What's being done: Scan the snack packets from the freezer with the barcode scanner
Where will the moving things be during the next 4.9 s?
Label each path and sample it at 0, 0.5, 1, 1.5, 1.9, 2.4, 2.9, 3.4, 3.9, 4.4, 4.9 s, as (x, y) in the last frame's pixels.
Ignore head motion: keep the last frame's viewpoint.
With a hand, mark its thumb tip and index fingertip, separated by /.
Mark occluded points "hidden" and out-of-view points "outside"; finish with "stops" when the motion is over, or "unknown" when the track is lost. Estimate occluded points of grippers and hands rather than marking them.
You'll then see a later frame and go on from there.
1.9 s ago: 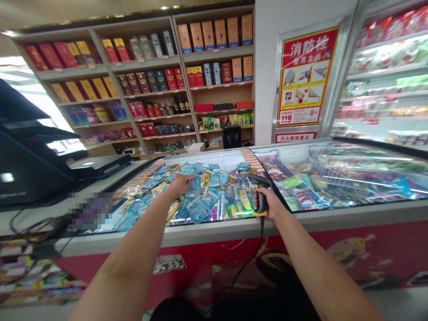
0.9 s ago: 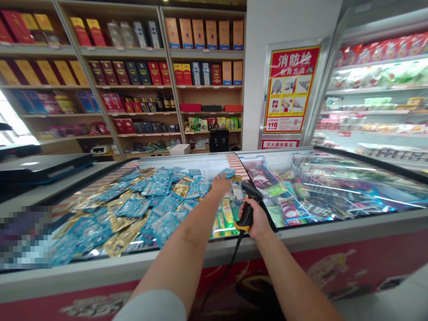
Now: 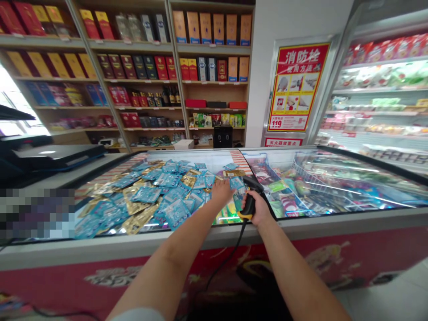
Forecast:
blue snack packet: (235, 183) (225, 181) (225, 181) (226, 181) (225, 182) (212, 175) (171, 172) (177, 167) hidden hidden hidden
left hand: (234, 189)/(229, 179) (222, 186)/(220, 179) (222, 186)/(220, 178) (221, 186)/(220, 178) (221, 186)/(220, 178) (206, 178)/(201, 168) (160, 176)/(164, 168) (184, 175)/(187, 171) (202, 208)/(208, 198) (200, 194)/(209, 187) (208, 190)/(207, 188)

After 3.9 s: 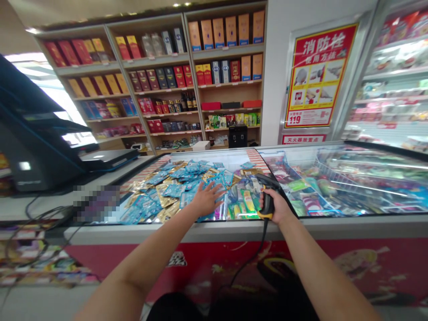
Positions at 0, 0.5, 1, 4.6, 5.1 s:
left hand: (222, 203)/(227, 194) (219, 190)/(228, 184) (227, 187)/(226, 184) (196, 175)/(189, 168) (213, 171)/(212, 164)

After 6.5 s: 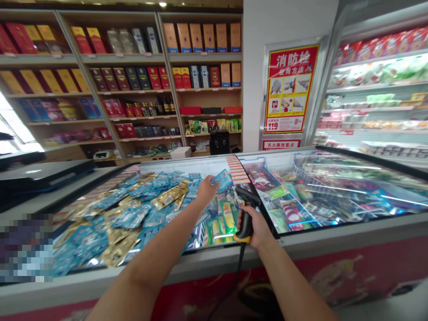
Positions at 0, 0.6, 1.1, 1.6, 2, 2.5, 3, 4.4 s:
blue snack packet: (223, 180) (217, 193) (217, 193) (217, 193) (217, 193) (189, 198) hidden hidden
left hand: (218, 182)/(216, 179) (209, 199)/(208, 193) (209, 199)/(209, 193) (210, 199)/(209, 194) (210, 198)/(209, 193) (182, 200)/(181, 191) (183, 227)/(187, 210) (138, 221)/(136, 209)

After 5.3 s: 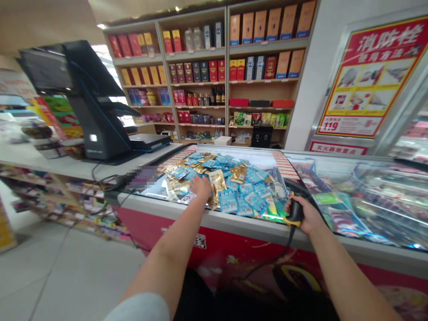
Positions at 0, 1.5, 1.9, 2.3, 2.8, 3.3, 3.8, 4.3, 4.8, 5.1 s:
black and yellow barcode scanner: (296, 203) (297, 206) (298, 206) (298, 207) (298, 207) (297, 207) (296, 207) (295, 203) (294, 202) (278, 192)
bunch of blue and gold snack packets: (194, 185) (194, 189) (200, 192) (197, 194) (197, 194) (197, 194) (202, 193) (215, 189) (222, 189) (226, 186)
left hand: (204, 177)/(197, 176) (188, 172)/(182, 172) (204, 168)/(197, 167) (182, 164)/(181, 167) (183, 165)/(183, 164) (182, 166)/(186, 168) (206, 197)/(204, 180) (219, 181)/(215, 171) (241, 213)/(245, 190) (252, 196)/(255, 183)

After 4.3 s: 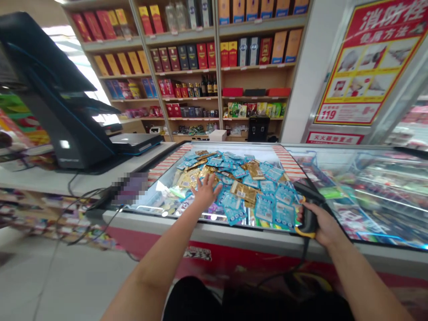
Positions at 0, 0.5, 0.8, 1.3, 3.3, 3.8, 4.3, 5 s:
black and yellow barcode scanner: (309, 210) (308, 208) (288, 197) (294, 189) hidden (236, 198) (232, 192) (245, 179)
bunch of blue and gold snack packets: (218, 197) (227, 198) (230, 192) (226, 194) (214, 197) stops
left hand: (221, 186)/(215, 175) (249, 223)/(251, 195) (258, 201)/(261, 185) (242, 204)/(240, 184) unknown
right hand: (302, 205)/(301, 204) (300, 201)/(299, 203) (283, 190)/(283, 190) (290, 186)/(290, 185) unknown

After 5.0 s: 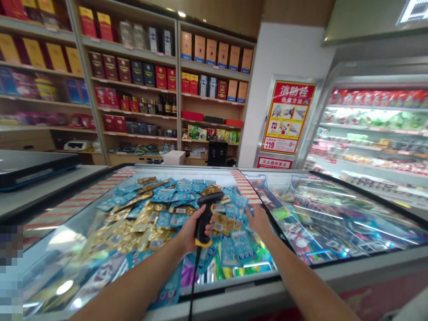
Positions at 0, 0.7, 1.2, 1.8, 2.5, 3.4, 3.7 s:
black and yellow barcode scanner: (204, 218) (205, 219) (207, 220) (210, 223) (210, 222) (220, 207) (220, 207)
blue snack packet: (240, 202) (240, 200) (250, 196) (252, 201) (253, 201) (263, 199) hidden
left hand: (207, 207)/(215, 208) (208, 210)/(214, 214) (210, 213)/(217, 219) (214, 212)/(216, 227) (213, 211)/(216, 226) (223, 202)/(228, 209) (220, 201)/(226, 206)
right hand: (248, 208)/(249, 205) (235, 203)/(247, 200) (249, 199)/(250, 198) (251, 204)/(250, 202) (250, 205)/(248, 202) (263, 201)/(264, 199) unknown

